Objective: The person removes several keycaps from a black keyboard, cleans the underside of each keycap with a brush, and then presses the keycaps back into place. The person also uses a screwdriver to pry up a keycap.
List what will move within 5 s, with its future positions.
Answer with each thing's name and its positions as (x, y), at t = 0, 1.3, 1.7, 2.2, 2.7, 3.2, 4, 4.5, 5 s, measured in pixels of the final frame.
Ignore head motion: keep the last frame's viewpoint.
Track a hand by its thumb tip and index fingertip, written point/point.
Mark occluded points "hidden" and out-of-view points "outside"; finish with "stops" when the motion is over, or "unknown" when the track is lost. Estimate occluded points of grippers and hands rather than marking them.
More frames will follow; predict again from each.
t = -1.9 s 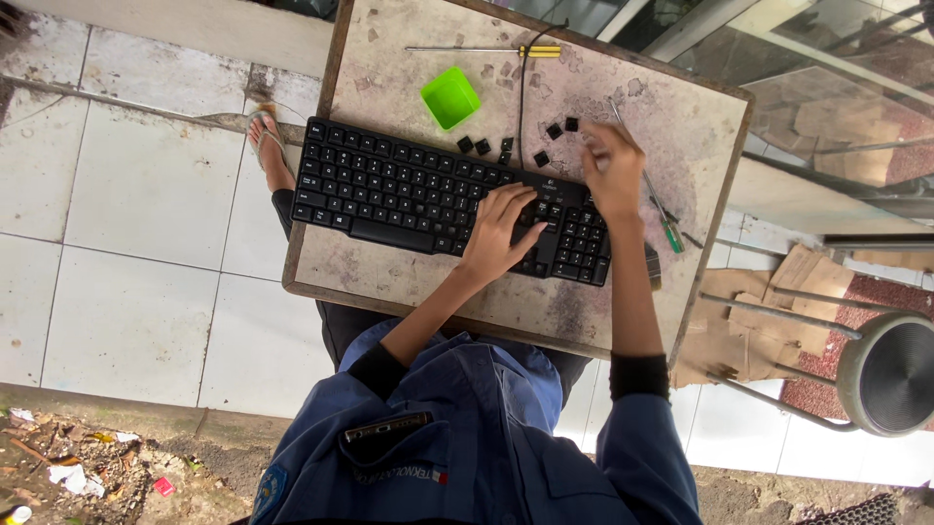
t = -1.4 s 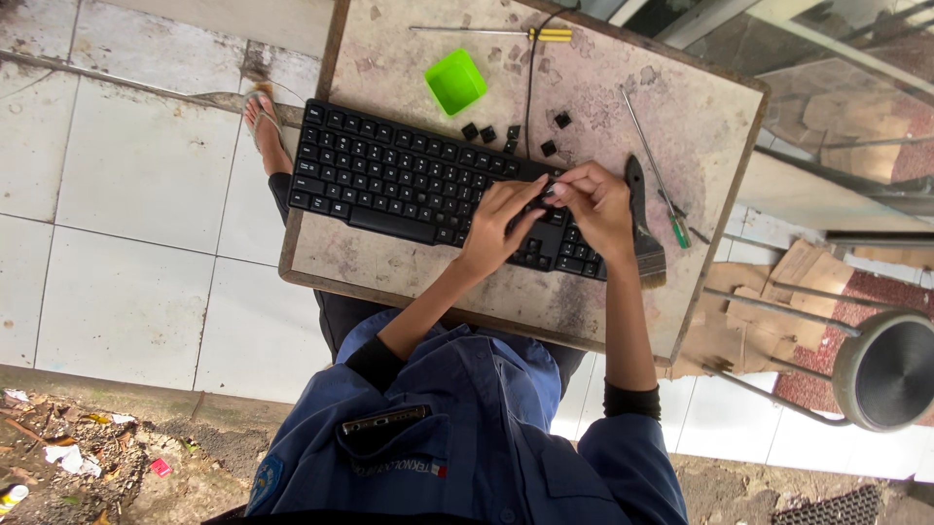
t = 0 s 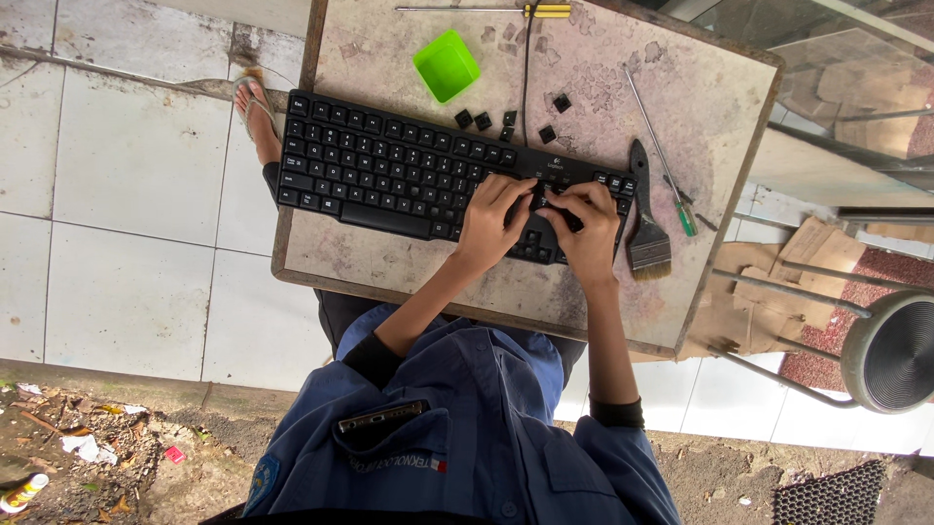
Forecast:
black keycap: (541, 197) (543, 202) (545, 201) (685, 209) (547, 204) (543, 200) hidden hidden (539, 201)
left hand: (527, 195)/(538, 183) (532, 197)/(542, 194) (534, 197)/(543, 195) (531, 197)/(541, 196) (532, 197)/(542, 194) (534, 197)/(542, 194) (545, 208)/(552, 200) (535, 206)/(543, 201) (529, 196)/(539, 192)
right hand: (543, 203)/(548, 193) (546, 207)/(555, 201) (545, 205)/(555, 200) (668, 213)/(692, 208) (550, 207)/(560, 197) (545, 201)/(553, 194) (550, 214)/(551, 211) (546, 205)/(547, 196) (548, 204)/(546, 193)

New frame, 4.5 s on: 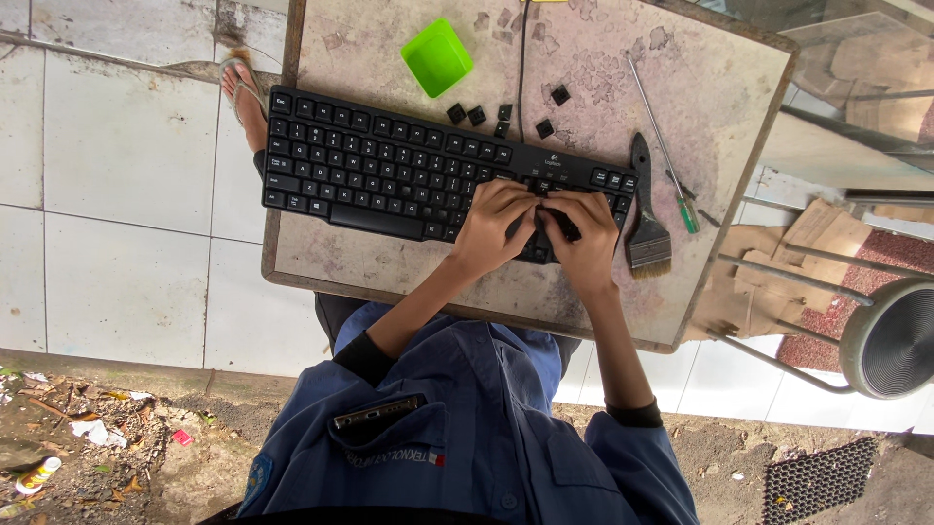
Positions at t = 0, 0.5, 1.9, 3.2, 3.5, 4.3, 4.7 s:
black keycap: (560, 95) (560, 95) (560, 95) (535, 178) (524, 195) (524, 185) hidden
left hand: (531, 208)/(540, 202) (524, 198)/(536, 194) (567, 247)/(544, 208) (520, 199)/(526, 165) (513, 195)/(524, 188) (506, 192)/(521, 184) (514, 196)/(531, 177)
right hand: (543, 207)/(544, 199) (545, 206)/(543, 196) (541, 210)/(546, 216) (538, 182)/(539, 164) (523, 201)/(523, 186) (530, 189)/(530, 177) (532, 182)/(532, 183)

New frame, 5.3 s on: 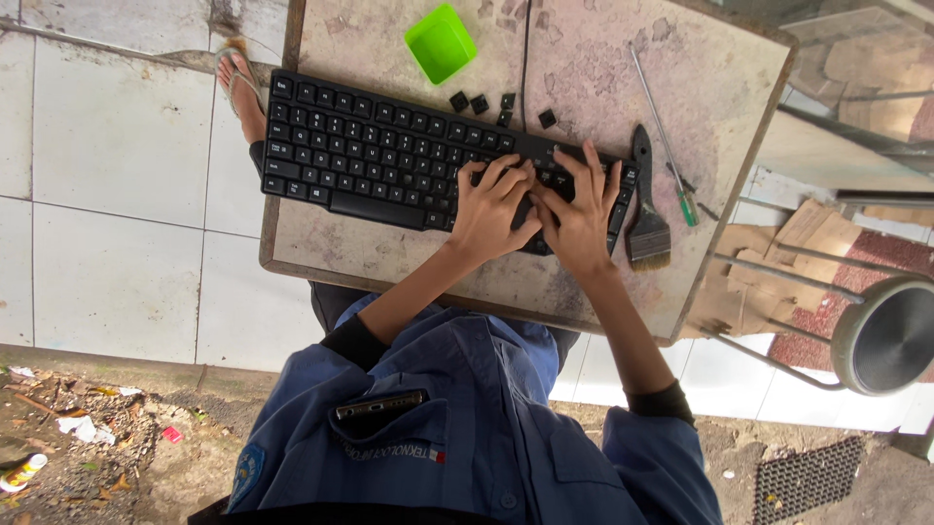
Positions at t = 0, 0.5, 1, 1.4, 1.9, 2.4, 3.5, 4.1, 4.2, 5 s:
black keycap: (547, 118) (540, 136) (533, 155) (527, 167) (524, 182) (526, 192) (525, 192) (527, 194) (528, 193) hidden
left hand: (538, 205)/(533, 181) (514, 182)/(519, 158) (513, 178)/(519, 148) (523, 189)/(526, 164) (518, 186)/(525, 169) (496, 174)/(510, 161) (501, 176)/(515, 168) (502, 177)/(517, 169) (502, 176)/(518, 170) (527, 193)/(533, 186)
right hand: (533, 190)/(532, 189) (543, 128)/(536, 118) (539, 144)/(534, 126) (534, 164)/(531, 165) (532, 184)/(522, 170) (528, 190)/(531, 184) (535, 191)/(529, 192) (531, 196)/(532, 190) (533, 195)/(534, 189) (537, 194)/(534, 201)

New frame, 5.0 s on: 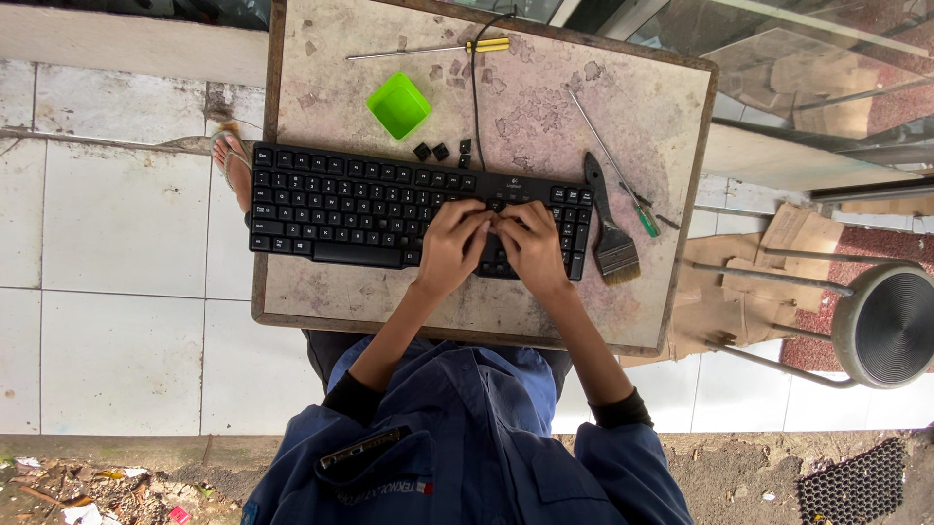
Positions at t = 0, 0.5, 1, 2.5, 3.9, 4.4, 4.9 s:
black keycap: (466, 146) (466, 146) (466, 146) (466, 146) (466, 146) (510, 169) (540, 204)
left hand: (487, 220)/(492, 214) (508, 288)/(508, 215) (501, 239)/(502, 218) (507, 278)/(504, 218) (502, 273)/(485, 245) stops
right hand: (499, 221)/(497, 227) (494, 243)/(503, 232) (501, 235)/(501, 244) (490, 239)/(500, 250) (486, 160)/(484, 152) (517, 179)/(514, 156) (550, 215)/(538, 188)

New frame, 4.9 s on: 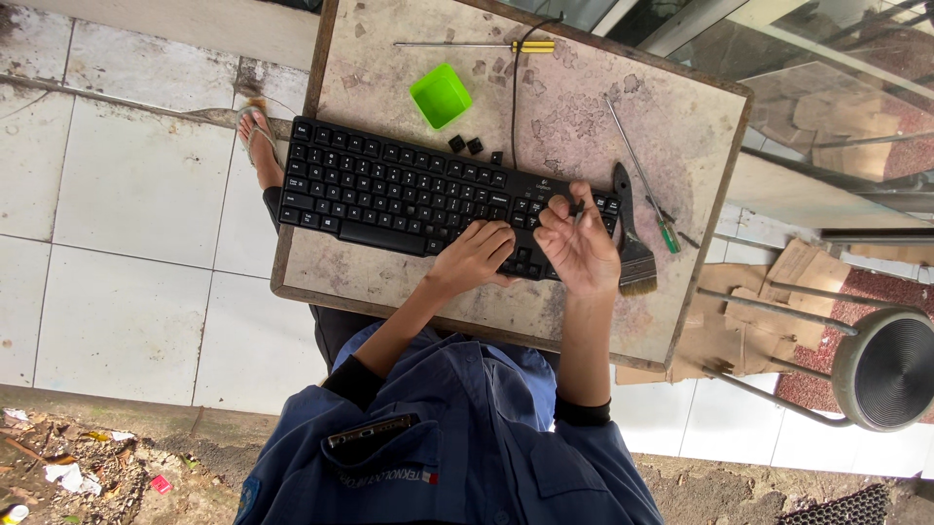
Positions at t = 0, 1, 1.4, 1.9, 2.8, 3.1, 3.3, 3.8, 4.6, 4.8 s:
black keycap: (575, 207) (531, 255) (534, 255) hidden hidden hidden hidden hidden hidden hidden
black keycap: (496, 157) (496, 157) (496, 157) (496, 157) (496, 157) (496, 157) (496, 157) (496, 157) (509, 149) (512, 147)
left hand: (521, 271)/(510, 243) (523, 270)/(511, 243) (523, 265)/(512, 241) (521, 259)/(512, 241) (526, 268)/(521, 249) (525, 265)/(534, 242) (529, 270)/(535, 253) (526, 268)/(526, 259) (510, 253)/(502, 232) (504, 243)/(500, 232)
right hand: (586, 218)/(576, 190) (538, 249)/(534, 239) (536, 255)/(537, 241) (527, 258)/(526, 249) (528, 262)/(531, 264) (525, 261)/(528, 266) (527, 262)/(530, 269) (526, 266)/(531, 276) (487, 148)/(507, 140) (503, 144)/(506, 138)

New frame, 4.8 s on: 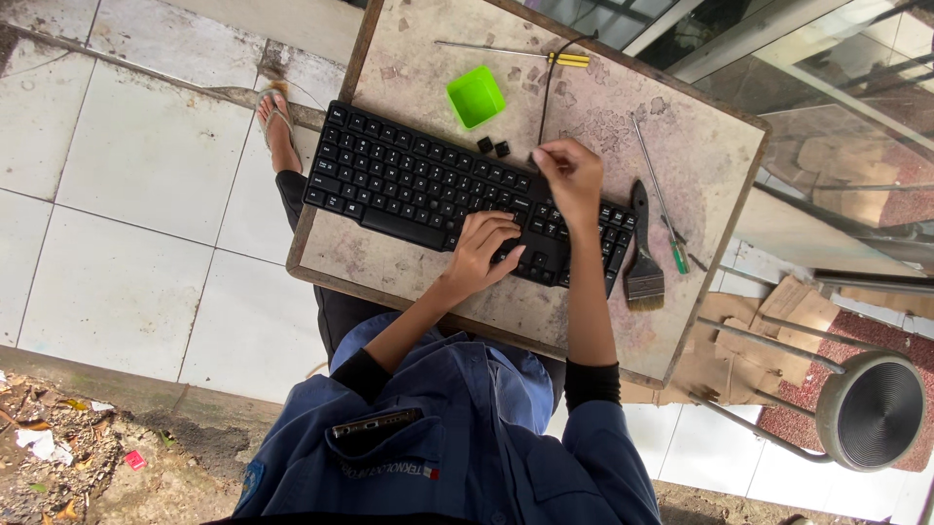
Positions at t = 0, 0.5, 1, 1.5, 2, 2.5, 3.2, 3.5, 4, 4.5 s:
black keycap: (540, 155) (602, 241) (618, 253) (559, 254) (551, 271) (546, 277) (529, 270) (529, 270) (557, 278) hidden
left hand: (525, 246)/(522, 236) (527, 237)/(527, 232) (528, 237)/(528, 234) (540, 236)/(571, 246) (547, 264)/(562, 273) (544, 260)/(552, 285) (492, 250)/(509, 246) (495, 252)/(512, 249) (495, 254)/(512, 251) (506, 262)/(518, 253)
right hand: (532, 150)/(535, 145) (618, 254)/(602, 219) (640, 257)/(603, 219) (551, 266)/(601, 229) (544, 277)/(572, 248) (542, 283)/(569, 257) (529, 271)/(534, 262) (528, 274)/(535, 263) (555, 279)/(560, 270) (546, 289)/(555, 275)

